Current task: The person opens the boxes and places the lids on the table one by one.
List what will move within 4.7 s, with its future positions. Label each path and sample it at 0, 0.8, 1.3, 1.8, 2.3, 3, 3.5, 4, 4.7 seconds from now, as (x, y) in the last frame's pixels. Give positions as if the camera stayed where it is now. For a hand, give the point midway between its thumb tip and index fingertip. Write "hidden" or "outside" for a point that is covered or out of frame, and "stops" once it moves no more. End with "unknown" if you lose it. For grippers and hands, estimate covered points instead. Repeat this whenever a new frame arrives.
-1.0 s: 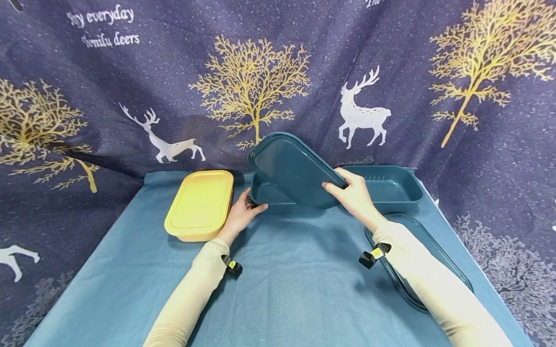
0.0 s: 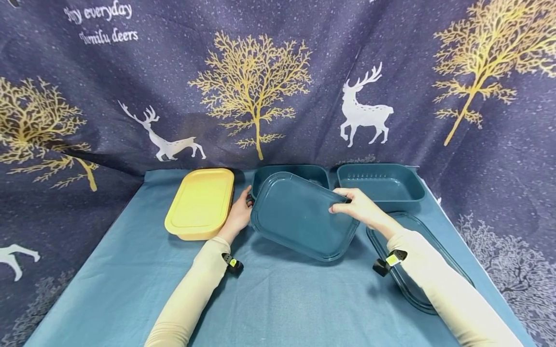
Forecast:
dark teal plastic lid: (305, 216) (308, 244) (310, 249) (309, 251) stops
right hand: (326, 205) (321, 223) (320, 226) (318, 226) (317, 227) (315, 230) (316, 231) (315, 230) (314, 222)

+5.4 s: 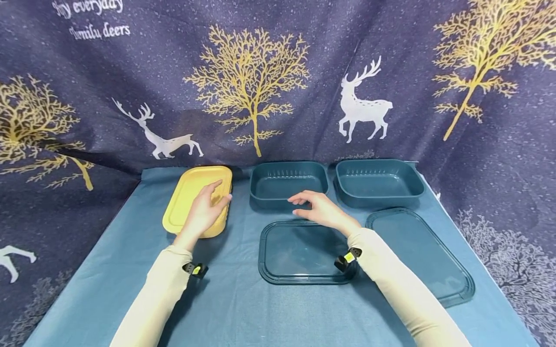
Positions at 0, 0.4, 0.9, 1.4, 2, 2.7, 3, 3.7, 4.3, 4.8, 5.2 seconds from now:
left hand: (224, 187) (184, 186) (173, 183) (191, 200) (181, 202) (170, 206) (171, 206) (175, 210) (178, 215) (173, 205) (170, 199)
right hand: (289, 208) (267, 206) (242, 208) (235, 217) (230, 212) (220, 213) (219, 211) (224, 213) (230, 207) stops

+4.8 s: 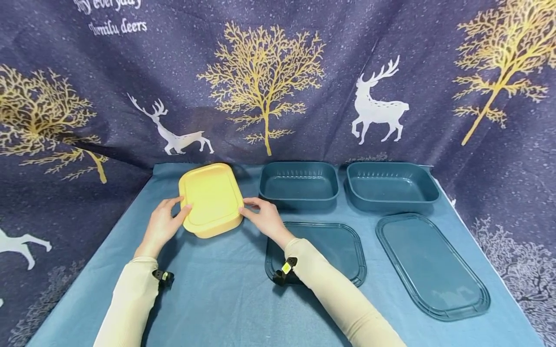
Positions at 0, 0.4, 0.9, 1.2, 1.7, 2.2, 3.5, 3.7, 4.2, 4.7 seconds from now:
yellow plastic lid: (211, 196) (211, 196) (211, 195) (207, 194) (204, 194) (204, 194) (205, 190) stops
yellow plastic box: (212, 205) (212, 205) (211, 205) (208, 203) (205, 202) (205, 203) (206, 197) stops
left hand: (184, 202) (181, 195) (182, 198) (179, 202) (186, 213) (173, 204) (182, 211) (182, 210) (181, 210) (171, 202)

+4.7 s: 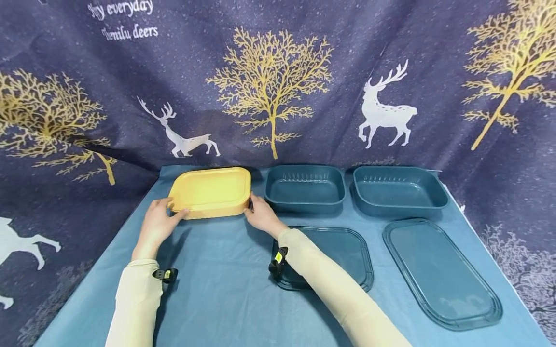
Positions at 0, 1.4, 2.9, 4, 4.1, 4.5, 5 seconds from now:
right hand: (246, 199) (232, 203) (229, 199) (234, 197) (234, 197) (233, 196) (232, 193)

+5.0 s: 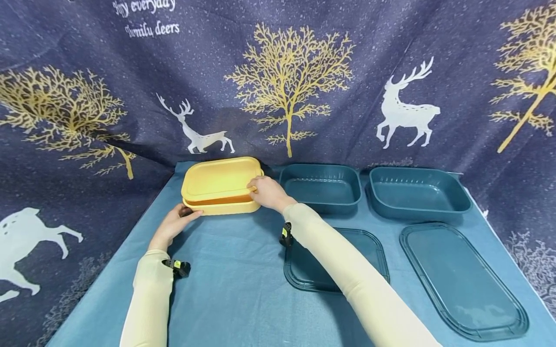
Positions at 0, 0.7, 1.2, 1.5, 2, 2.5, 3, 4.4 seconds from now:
yellow plastic lid: (222, 178) (221, 178) (221, 178) (221, 178) (222, 179) (221, 177) (221, 175) (210, 167)
right hand: (246, 190) (242, 190) (239, 190) (241, 190) (241, 190) (241, 186) (241, 181) (238, 166)

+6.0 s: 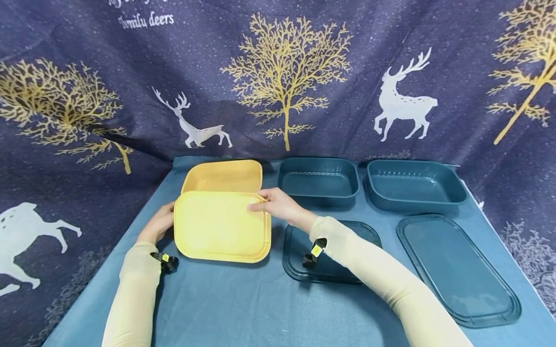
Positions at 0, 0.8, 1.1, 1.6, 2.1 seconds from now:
yellow plastic lid: (222, 226) (225, 243) (225, 245) (224, 248) (221, 251)
right hand: (244, 205) (251, 223) (253, 224) (251, 229) (249, 230)

